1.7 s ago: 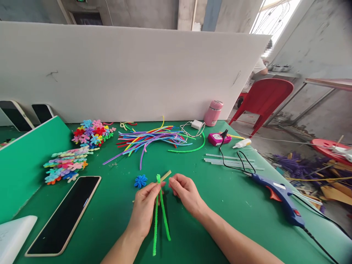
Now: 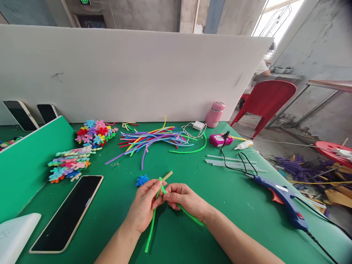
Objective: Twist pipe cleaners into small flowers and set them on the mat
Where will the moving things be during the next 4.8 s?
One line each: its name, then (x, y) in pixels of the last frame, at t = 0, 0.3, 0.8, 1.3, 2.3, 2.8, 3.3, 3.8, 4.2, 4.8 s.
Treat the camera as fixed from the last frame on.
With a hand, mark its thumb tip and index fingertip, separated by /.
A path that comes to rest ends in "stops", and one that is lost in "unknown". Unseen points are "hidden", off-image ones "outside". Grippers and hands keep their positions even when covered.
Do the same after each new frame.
green pipe cleaner: (163, 190) (164, 190) (164, 191) (167, 191) (158, 204) (158, 203) (163, 185) (166, 187) (157, 206) (158, 206)
left hand: (162, 182)/(165, 185) (165, 183)/(168, 187) (166, 184)/(166, 193) (166, 184)/(163, 197) (164, 183)/(163, 190) (165, 184)/(162, 196) (167, 186)/(162, 199) (170, 189)/(165, 202) (169, 187)/(167, 196) (168, 187)/(165, 198)
right hand: (164, 195)/(169, 201) (163, 191)/(169, 198) (166, 188)/(171, 195) (167, 184)/(171, 192) (167, 192)/(161, 186) (168, 190)/(162, 187) (169, 188)/(164, 188) (169, 185)/(173, 194) (170, 184)/(170, 188) (168, 187)/(165, 187)

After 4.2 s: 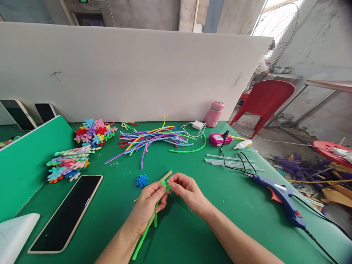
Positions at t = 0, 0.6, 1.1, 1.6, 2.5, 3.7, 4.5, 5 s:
green pipe cleaner: (157, 205) (158, 205) (165, 185) (165, 187) (157, 206) (167, 188) (169, 189) (161, 209)
left hand: (169, 186)/(167, 195) (168, 186)/(165, 197) (168, 188)/(163, 201) (167, 186)/(162, 199) (167, 186)/(165, 193) (170, 191)/(166, 204) (170, 193)/(167, 206) (170, 187)/(170, 198)
right hand: (170, 183)/(170, 187) (168, 187)/(165, 186) (169, 186)/(171, 192) (173, 177)/(170, 184) (169, 189)/(163, 187) (174, 191)/(172, 196) (173, 191)/(176, 197) (170, 184)/(174, 192)

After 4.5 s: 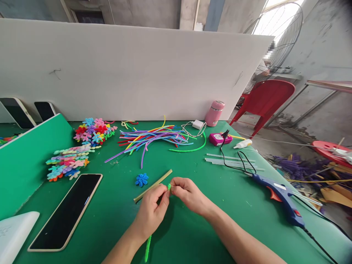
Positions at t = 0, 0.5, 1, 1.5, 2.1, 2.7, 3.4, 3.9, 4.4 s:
green pipe cleaner: (169, 188) (161, 208) (159, 210) (154, 229) (163, 201) (176, 206) (182, 197) (185, 208) (190, 183)
left hand: (170, 192)/(167, 205) (169, 186)/(170, 196) (172, 189)/(171, 200) (176, 191)/(170, 204) (166, 181)/(166, 184) (177, 179)/(178, 183) (180, 181)/(183, 184) (188, 188)/(185, 197) (189, 190)/(188, 196)
right hand: (173, 190)/(176, 196) (170, 182)/(174, 191) (170, 184)/(173, 189) (168, 188)/(171, 192) (171, 175)/(170, 183) (178, 190)/(178, 194) (182, 194)/(179, 201) (186, 186)/(187, 192) (192, 174)/(192, 182)

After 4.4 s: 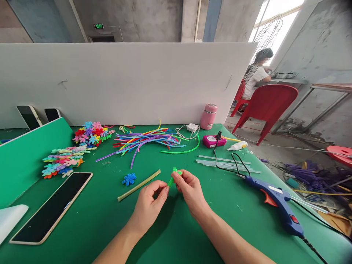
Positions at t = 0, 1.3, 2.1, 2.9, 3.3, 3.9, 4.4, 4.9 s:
green pipe cleaner: (172, 180) (173, 186) (172, 190) (161, 205) (160, 187) (157, 193) (158, 188) (160, 191)
left hand: (169, 187)/(169, 194) (149, 188)/(155, 190) (145, 191)/(143, 210) (163, 196)/(160, 207) (162, 180)/(161, 189) (161, 183)/(167, 185) (161, 183)/(162, 189) (161, 184)/(158, 191)
right hand: (174, 171)/(175, 181) (172, 176)/(181, 185) (170, 180)/(178, 188) (160, 190)/(165, 197) (160, 187)/(164, 195) (158, 191)/(162, 202) (158, 188)/(161, 200) (159, 190)/(162, 199)

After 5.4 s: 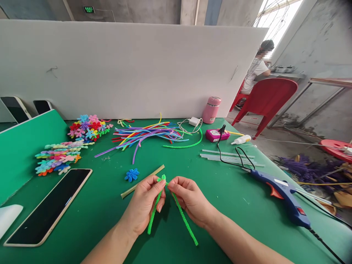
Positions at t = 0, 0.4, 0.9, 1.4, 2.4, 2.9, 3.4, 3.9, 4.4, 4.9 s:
green pipe cleaner: (164, 186) (164, 184) (162, 197) (156, 195) (163, 181) (164, 182) (164, 181) (164, 184) (165, 182) (163, 180)
right hand: (167, 182)/(174, 190) (170, 177)/(175, 184) (169, 181)/(169, 178) (169, 187)/(166, 175) (170, 187)/(168, 185) (175, 176)/(170, 178) (171, 182)/(173, 188) (170, 187)/(168, 185) (169, 186)/(168, 186) (177, 174)/(176, 182)

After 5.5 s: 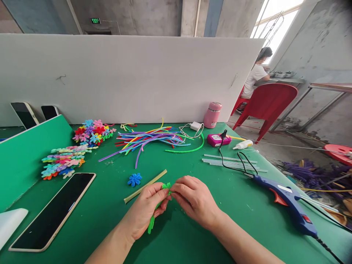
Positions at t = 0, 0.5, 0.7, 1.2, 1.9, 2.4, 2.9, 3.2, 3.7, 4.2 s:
green pipe cleaner: (166, 188) (175, 194) (181, 202) (165, 195) (172, 192) (170, 191) (166, 207) (165, 200) (171, 207) (179, 214)
left hand: (172, 188)/(169, 197) (172, 196)/(170, 213) (174, 204)/(177, 214) (171, 191)/(169, 200) (174, 194)/(172, 209) (175, 191)/(173, 202) (175, 190)/(177, 198) (167, 183)/(170, 184) (167, 183)/(164, 198) (173, 190)/(162, 204)
right hand: (173, 193)/(169, 192) (178, 198)/(181, 203) (184, 202)/(182, 205) (175, 197)/(172, 195) (175, 193)/(180, 201) (175, 186)/(179, 197) (176, 182)/(177, 192) (171, 187)/(172, 193) (168, 199)/(173, 205) (172, 208)/(181, 210)

